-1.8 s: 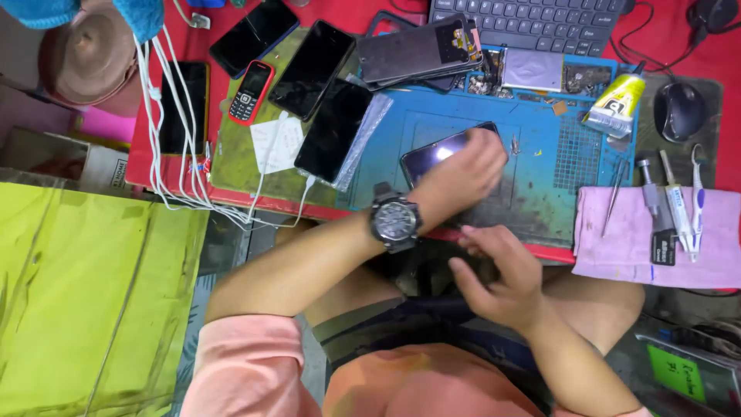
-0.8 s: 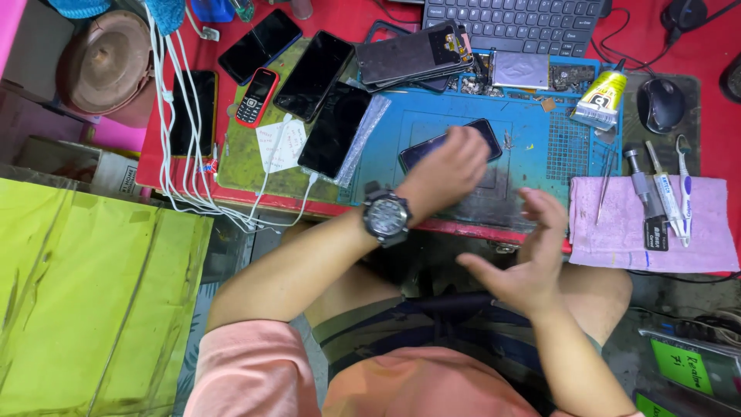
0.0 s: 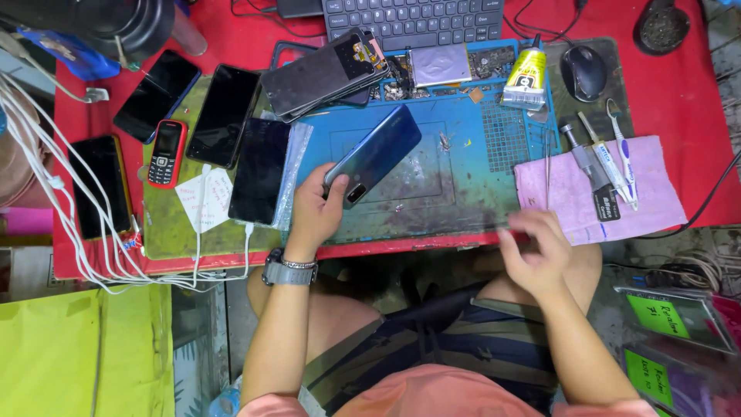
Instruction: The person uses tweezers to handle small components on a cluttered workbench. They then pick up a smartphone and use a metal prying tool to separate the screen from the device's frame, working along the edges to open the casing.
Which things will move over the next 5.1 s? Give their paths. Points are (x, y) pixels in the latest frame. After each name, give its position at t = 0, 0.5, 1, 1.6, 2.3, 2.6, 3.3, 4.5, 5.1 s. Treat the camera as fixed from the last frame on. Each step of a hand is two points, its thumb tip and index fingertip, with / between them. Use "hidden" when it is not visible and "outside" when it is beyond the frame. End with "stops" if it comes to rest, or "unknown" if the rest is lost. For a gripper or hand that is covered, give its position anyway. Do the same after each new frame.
metal tweezers: (548, 174) (548, 174) (548, 174) (560, 153) (457, 167) (455, 163) (457, 162) (454, 114) (462, 103)
right hand: (497, 230)/(506, 221) (580, 377)/(570, 362) (621, 366)/(614, 364) (557, 176)/(562, 174) (464, 186)/(468, 181) (462, 182)/(465, 177) (467, 184)/(470, 176) (465, 129)/(468, 125) (482, 115)/(480, 108)

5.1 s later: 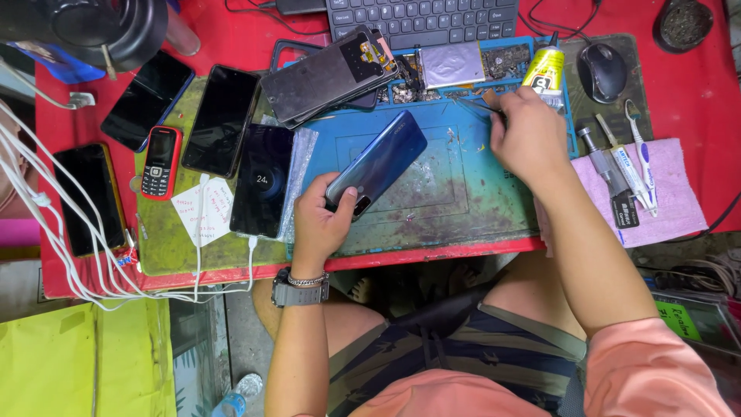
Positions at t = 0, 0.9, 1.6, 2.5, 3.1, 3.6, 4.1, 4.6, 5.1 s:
blue smartphone: (376, 164) (445, 181) (510, 181) stops
metal tweezers: (478, 107) (494, 141) (502, 157) (496, 149) (492, 142) (488, 141) (493, 121) (504, 112) (501, 112)
left hand: (350, 188)/(348, 178) (371, 212)/(349, 193) (450, 134)/(452, 126) (442, 164)/(448, 136) (448, 159)/(451, 125) (449, 157)/(452, 131) (463, 121)/(468, 93) (466, 97)/(468, 99) (456, 98)/(460, 94)
right hand: (497, 118)/(495, 110) (501, 146)/(499, 140) (508, 161)/(509, 155) (505, 152)/(505, 146) (500, 147)/(501, 139) (496, 145)/(498, 141) (499, 125)/(501, 124) (505, 115)/(506, 111) (508, 118)/(509, 112)

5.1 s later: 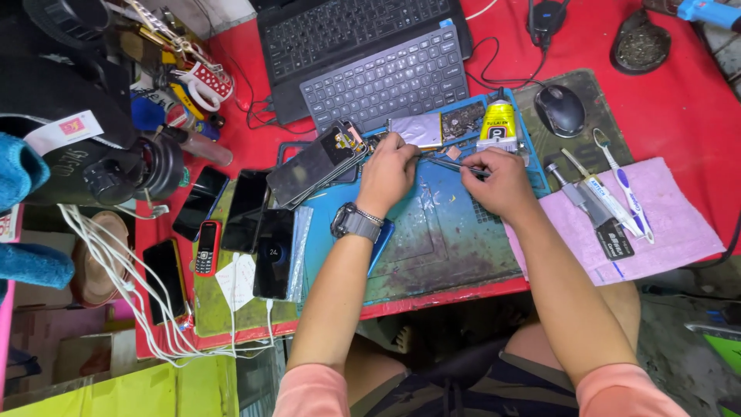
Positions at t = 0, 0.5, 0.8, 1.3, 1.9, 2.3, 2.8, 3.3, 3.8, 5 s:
metal tweezers: (456, 164) (458, 163) (459, 165) (461, 165) (461, 171) (461, 171) (464, 168) (466, 175) (469, 187) (464, 177)
left hand: (414, 160)/(418, 156) (417, 160)/(420, 157) (421, 169)/(420, 164) (416, 154)/(412, 153) (418, 189)/(421, 181) (420, 183)/(415, 185) (413, 158)/(411, 159) (406, 169)/(414, 166) (413, 209)/(417, 198) (417, 192)/(419, 190)
right hand: (464, 168)/(464, 163) (468, 166)/(467, 162) (468, 168)/(466, 164) (469, 168)/(466, 163) (468, 174)/(468, 168) (468, 173)/(468, 167) (470, 170)/(469, 163) (473, 176)/(472, 167) (475, 185)/(475, 178) (468, 176)/(466, 171)

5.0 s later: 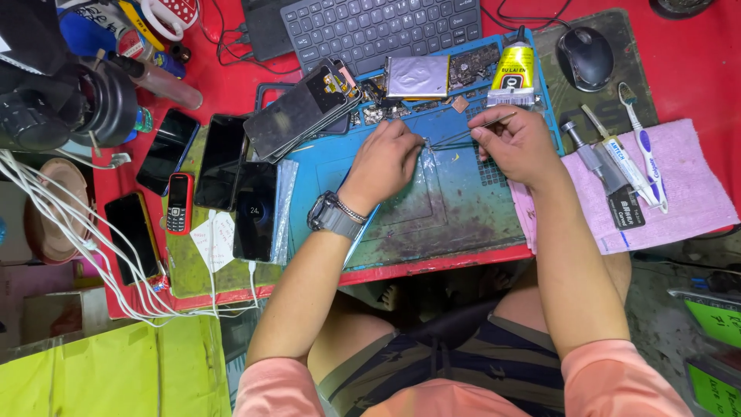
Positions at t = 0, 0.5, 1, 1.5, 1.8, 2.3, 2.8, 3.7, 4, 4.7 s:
metal tweezers: (470, 133) (465, 134) (462, 133) (461, 129) (465, 122) (469, 108) (471, 112) stops
left hand: (418, 149)/(419, 147) (416, 150)/(420, 139) (417, 147)/(422, 139) (421, 141)/(421, 139) (424, 136)/(418, 135) (415, 111)/(412, 109) (412, 115)/(410, 113) (412, 119)/(424, 112) (411, 119)/(421, 111) (409, 128)/(417, 122)
right hand: (476, 132)/(473, 127) (470, 130)/(468, 123) (466, 131)/(464, 123) (467, 126)/(464, 120) (472, 120)/(470, 113) (478, 109)/(477, 101) stops

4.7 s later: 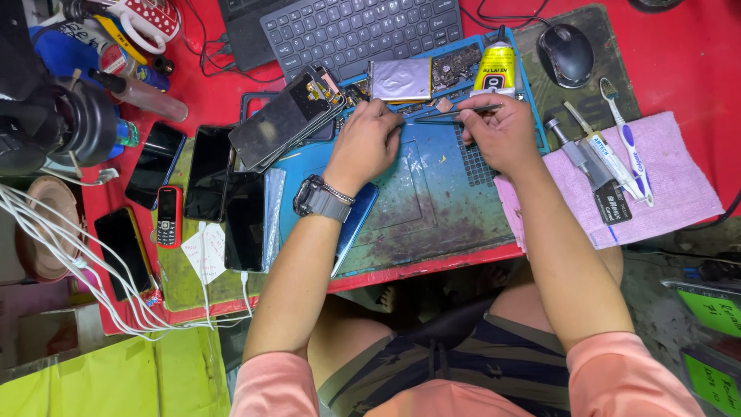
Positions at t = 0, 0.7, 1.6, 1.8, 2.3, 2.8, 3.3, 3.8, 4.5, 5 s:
metal tweezers: (452, 115) (454, 124) (450, 130) (450, 128) (452, 136) (449, 139) (450, 134) (450, 132) (445, 134) (449, 129)
left hand: (395, 131)/(403, 124) (398, 144)/(406, 134) (401, 146)/(405, 142) (400, 143)/(402, 140) (401, 151)/(401, 145) (397, 150)/(399, 143) (397, 150)/(398, 143) (397, 149)/(399, 144) (398, 148)/(400, 142) (405, 143)/(408, 133)
right hand: (464, 113)/(458, 105) (464, 122)/(459, 114) (459, 130)/(451, 123) (459, 131)/(453, 122) (463, 135)/(456, 128) (454, 138)/(449, 132) (459, 133)/(454, 126) (459, 134)/(455, 125) (452, 132)/(447, 124) (457, 129)/(454, 121)

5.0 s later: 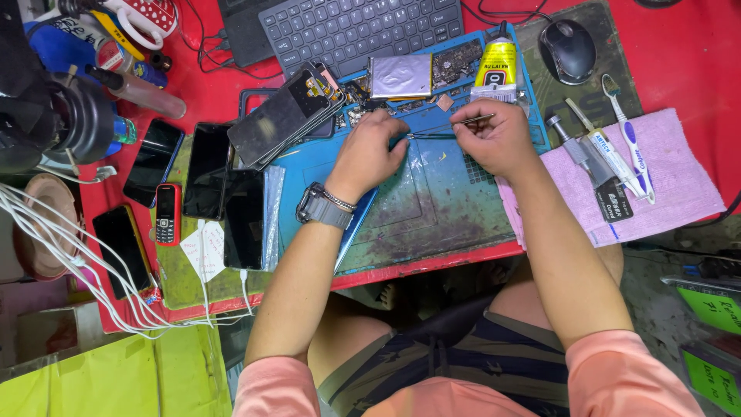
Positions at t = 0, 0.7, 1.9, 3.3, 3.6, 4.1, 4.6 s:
blue smartphone: (357, 220) (357, 220) (357, 220) (357, 220) (357, 220) (357, 220) (340, 214)
metal tweezers: (448, 127) (450, 121) (457, 105) (460, 102) (474, 101) (557, 170) (573, 153)
left hand: (404, 142)/(407, 131) (409, 138)/(414, 116) (404, 109)/(402, 106) (398, 115)/(387, 119) (328, 239)/(309, 261) (329, 280)/(288, 245) (311, 263)/(304, 252)
right hand: (456, 127)/(453, 119) (461, 121)/(457, 113) (469, 105)/(467, 97) (472, 102)/(469, 94) (483, 95)/(474, 92) (545, 204)/(552, 194) (596, 204)/(630, 178)

